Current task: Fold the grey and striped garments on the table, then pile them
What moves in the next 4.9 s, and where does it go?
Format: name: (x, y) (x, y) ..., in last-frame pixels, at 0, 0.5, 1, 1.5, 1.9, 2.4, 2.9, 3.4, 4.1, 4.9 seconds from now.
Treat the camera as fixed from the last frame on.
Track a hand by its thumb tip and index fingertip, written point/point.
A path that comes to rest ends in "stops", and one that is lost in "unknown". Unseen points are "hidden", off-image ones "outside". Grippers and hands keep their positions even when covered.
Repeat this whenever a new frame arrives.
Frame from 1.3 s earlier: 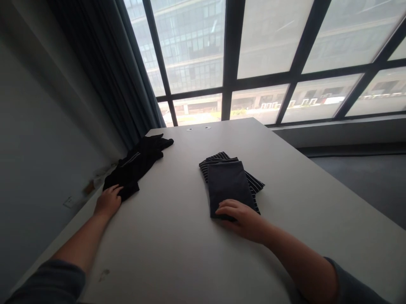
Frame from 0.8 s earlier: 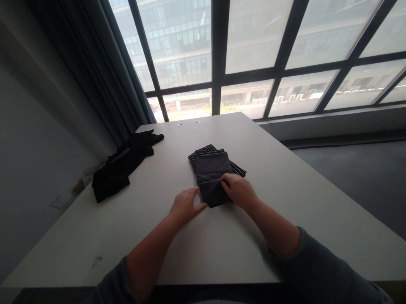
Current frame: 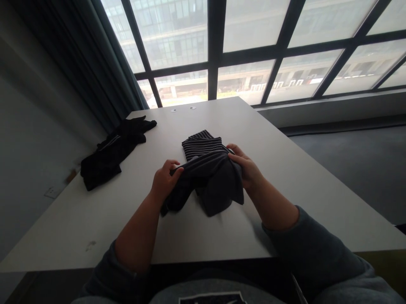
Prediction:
blue-grey garment with white trim: (208, 176) (200, 166) (209, 164) (212, 164) (214, 163) (208, 168) (210, 178) (206, 194) (199, 194) (202, 222)
left hand: (182, 167)/(178, 165) (184, 193)/(189, 178) (194, 180)/(194, 181) (197, 190)/(192, 181) (193, 184)/(193, 177) (183, 169)/(184, 170) (187, 209)/(187, 205) (186, 253)/(193, 234) (151, 214)/(157, 220) (196, 235)/(199, 233)
right hand: (228, 154)/(227, 148) (217, 163)/(213, 155) (204, 179)/(196, 174) (202, 178)/(198, 173) (208, 178)/(202, 175) (205, 170)/(204, 171) (211, 180)/(212, 183) (210, 204)/(206, 197) (206, 187)/(200, 187) (213, 230)/(204, 220)

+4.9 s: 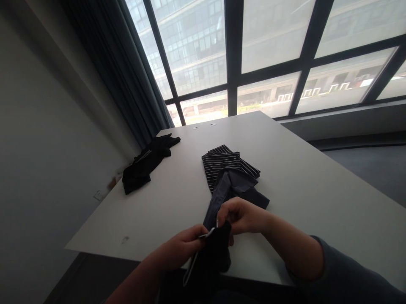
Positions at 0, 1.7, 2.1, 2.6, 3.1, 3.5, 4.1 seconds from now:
blue-grey garment with white trim: (216, 228) (160, 134) (153, 151) stops
black and white striped garment: (222, 161) (222, 161) (222, 161) (222, 167) (218, 169) (215, 169) (205, 171)
left hand: (211, 242)/(214, 243) (143, 153)/(143, 151) (158, 178)/(159, 173) (228, 204)/(223, 185) (174, 178)/(173, 176) (201, 187)/(201, 181) (211, 195)/(217, 188)
right hand: (226, 237)/(219, 229) (219, 225)/(206, 217) (229, 205)/(220, 193) (227, 187)/(228, 189) (226, 196)/(219, 186) (229, 185)/(227, 178) (223, 198)/(220, 199)

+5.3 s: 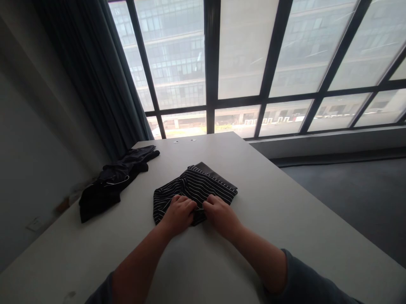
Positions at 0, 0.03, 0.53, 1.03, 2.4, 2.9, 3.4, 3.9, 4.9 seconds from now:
black and white striped garment: (192, 190) (192, 190) (195, 195) (190, 195) hidden (125, 155) (125, 165) (123, 170) (123, 170)
brownish-grey garment: (214, 175) (214, 175) (214, 175) (214, 175) (214, 175) (214, 175) (214, 175) (206, 181) (203, 194)
left hand: (191, 212)/(195, 211) (190, 211)/(195, 209) (174, 195)/(176, 200) (188, 202)/(180, 185) unknown
right hand: (207, 208)/(206, 212) (208, 206)/(207, 212) (222, 196)/(221, 194) (212, 197)/(211, 187) (199, 216)/(191, 216) (195, 229)/(191, 229) (207, 209)/(203, 207) (216, 209)/(209, 195) (218, 194)/(209, 188)

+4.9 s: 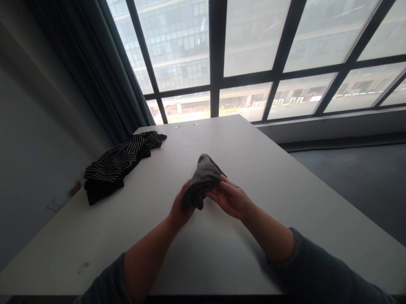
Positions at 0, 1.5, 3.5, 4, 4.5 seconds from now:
brownish-grey garment: (202, 180) (196, 193) (95, 241) (104, 54) (120, 150)
left hand: (200, 199)/(194, 178) (184, 209)/(193, 196) (107, 167)/(124, 159) (55, 42)/(41, 43) (113, 173)/(113, 170)
right hand: (219, 180)/(210, 174) (211, 213)/(204, 203) (224, 295)/(205, 277) (216, 187)/(211, 186) (210, 198)/(207, 199)

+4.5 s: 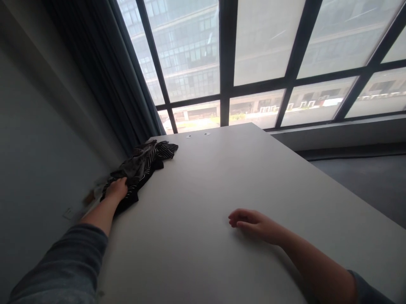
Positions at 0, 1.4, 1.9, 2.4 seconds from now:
left hand: (127, 186)/(127, 182) outside/(306, 297) (312, 277)/(293, 260) outside
right hand: (235, 223)/(230, 221) (201, 247)/(195, 237) (214, 220)/(214, 215) (239, 165)/(238, 167)

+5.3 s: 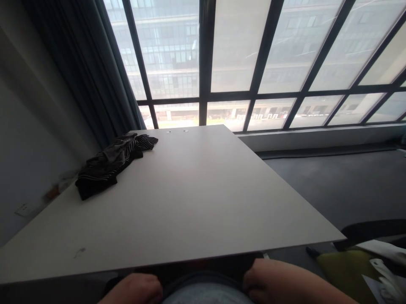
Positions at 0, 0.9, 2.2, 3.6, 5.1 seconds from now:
left hand: (157, 293)/(158, 303) (194, 183)/(190, 174) (183, 191)/(180, 181) stops
right hand: (254, 292)/(249, 300) (203, 179)/(205, 170) (205, 186)/(204, 176) (202, 191)/(198, 179) (201, 190)/(198, 180)

